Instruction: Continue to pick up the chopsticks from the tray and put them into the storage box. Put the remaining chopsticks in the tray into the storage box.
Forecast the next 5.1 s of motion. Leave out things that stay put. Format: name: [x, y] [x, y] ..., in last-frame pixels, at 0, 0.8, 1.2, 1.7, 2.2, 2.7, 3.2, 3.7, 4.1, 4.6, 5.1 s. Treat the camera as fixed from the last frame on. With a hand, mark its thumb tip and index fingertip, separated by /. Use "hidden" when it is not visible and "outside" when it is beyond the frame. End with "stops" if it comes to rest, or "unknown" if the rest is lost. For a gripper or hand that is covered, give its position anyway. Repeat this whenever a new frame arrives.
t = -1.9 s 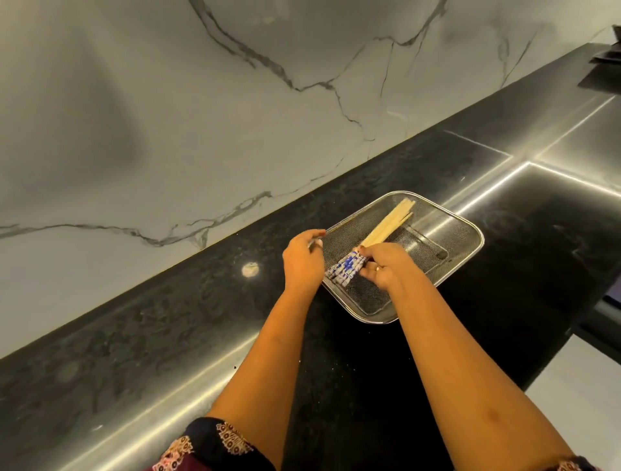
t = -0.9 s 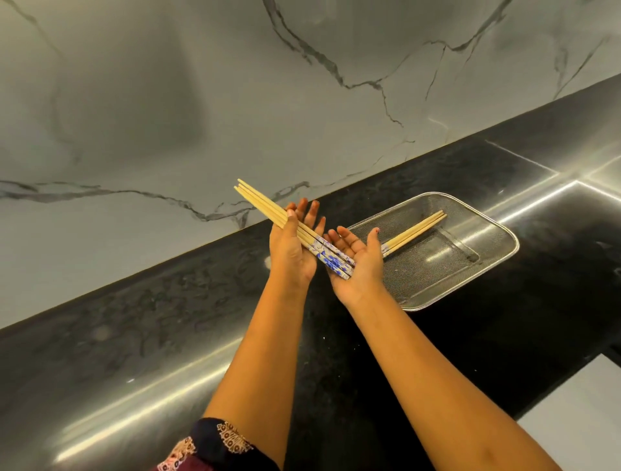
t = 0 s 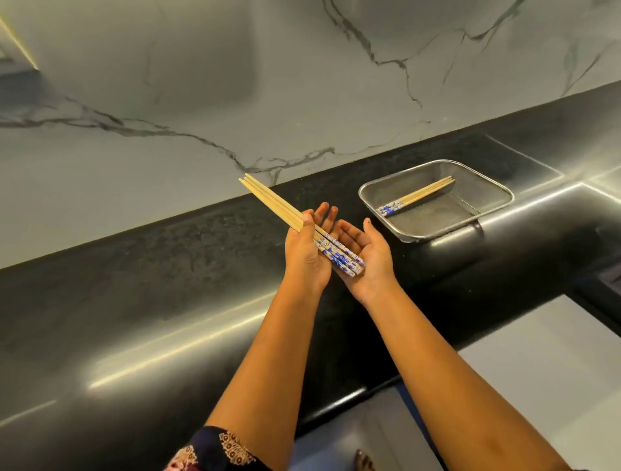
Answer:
bunch of wooden chopsticks with blue-white ends: [303, 225] outside outside outside hidden hidden hidden hidden hidden hidden hidden
left hand: [311, 213]/[317, 210] outside/[554, 453] outside outside outside outside/[487, 460] [414, 322]/[404, 298] [362, 237]/[358, 223] [377, 200]/[376, 191] [380, 195]/[378, 186] [364, 196]/[364, 189]
right hand: [362, 219]/[335, 225] [502, 445]/[490, 444] outside outside outside outside [438, 319]/[438, 336] [398, 215]/[394, 218] [408, 203]/[407, 205] [395, 200]/[400, 206] [402, 193]/[396, 193]

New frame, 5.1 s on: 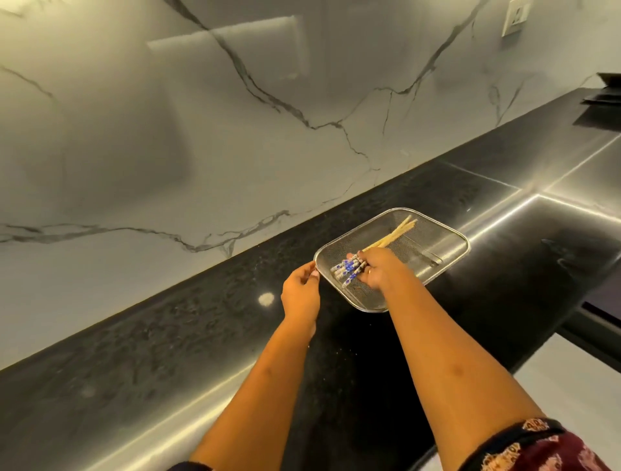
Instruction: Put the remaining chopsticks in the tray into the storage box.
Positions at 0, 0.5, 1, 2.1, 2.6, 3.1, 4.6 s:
bunch of wooden chopsticks with blue-white ends: [375, 250] [313, 396] [335, 447] outside outside outside hidden
left hand: [313, 271]/[314, 261] [304, 357]/[328, 357] [328, 416]/[338, 408] outside outside outside outside
right hand: [356, 257]/[352, 255] [317, 435]/[300, 432] outside outside outside outside outside

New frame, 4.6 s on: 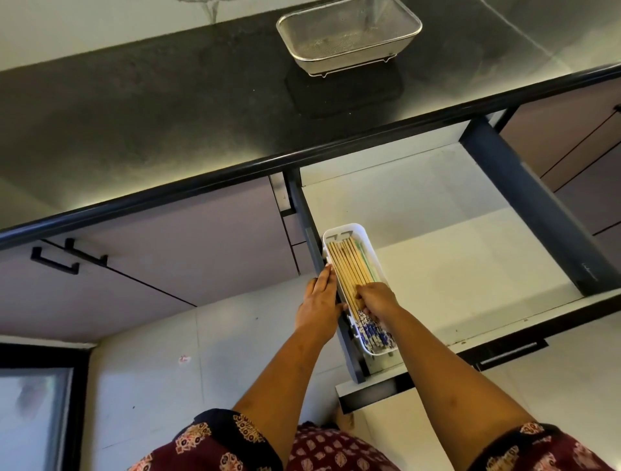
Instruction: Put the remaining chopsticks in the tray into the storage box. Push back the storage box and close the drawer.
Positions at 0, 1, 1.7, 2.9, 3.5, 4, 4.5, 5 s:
white plastic storage box: [360, 289] [360, 289] [366, 289] [372, 290] [389, 278] [371, 228] [345, 180] hidden
kitchen drawer with black handle: [441, 243] [441, 243] [441, 243] [441, 243] [441, 243] [443, 197] [414, 171] [396, 165]
left hand: [344, 302]/[332, 264] [352, 368]/[350, 358] [349, 367]/[339, 342] [339, 353]/[322, 329] [351, 327]/[325, 382] [323, 270]/[314, 322] [297, 193]/[296, 248] [299, 138]/[297, 173]
right hand: [356, 287]/[354, 297] [393, 334]/[383, 330] [391, 332]/[387, 323] [386, 311]/[381, 306] [531, 257]/[573, 231] [516, 216]/[568, 225] [490, 172]/[517, 177] [467, 111]/[460, 128]

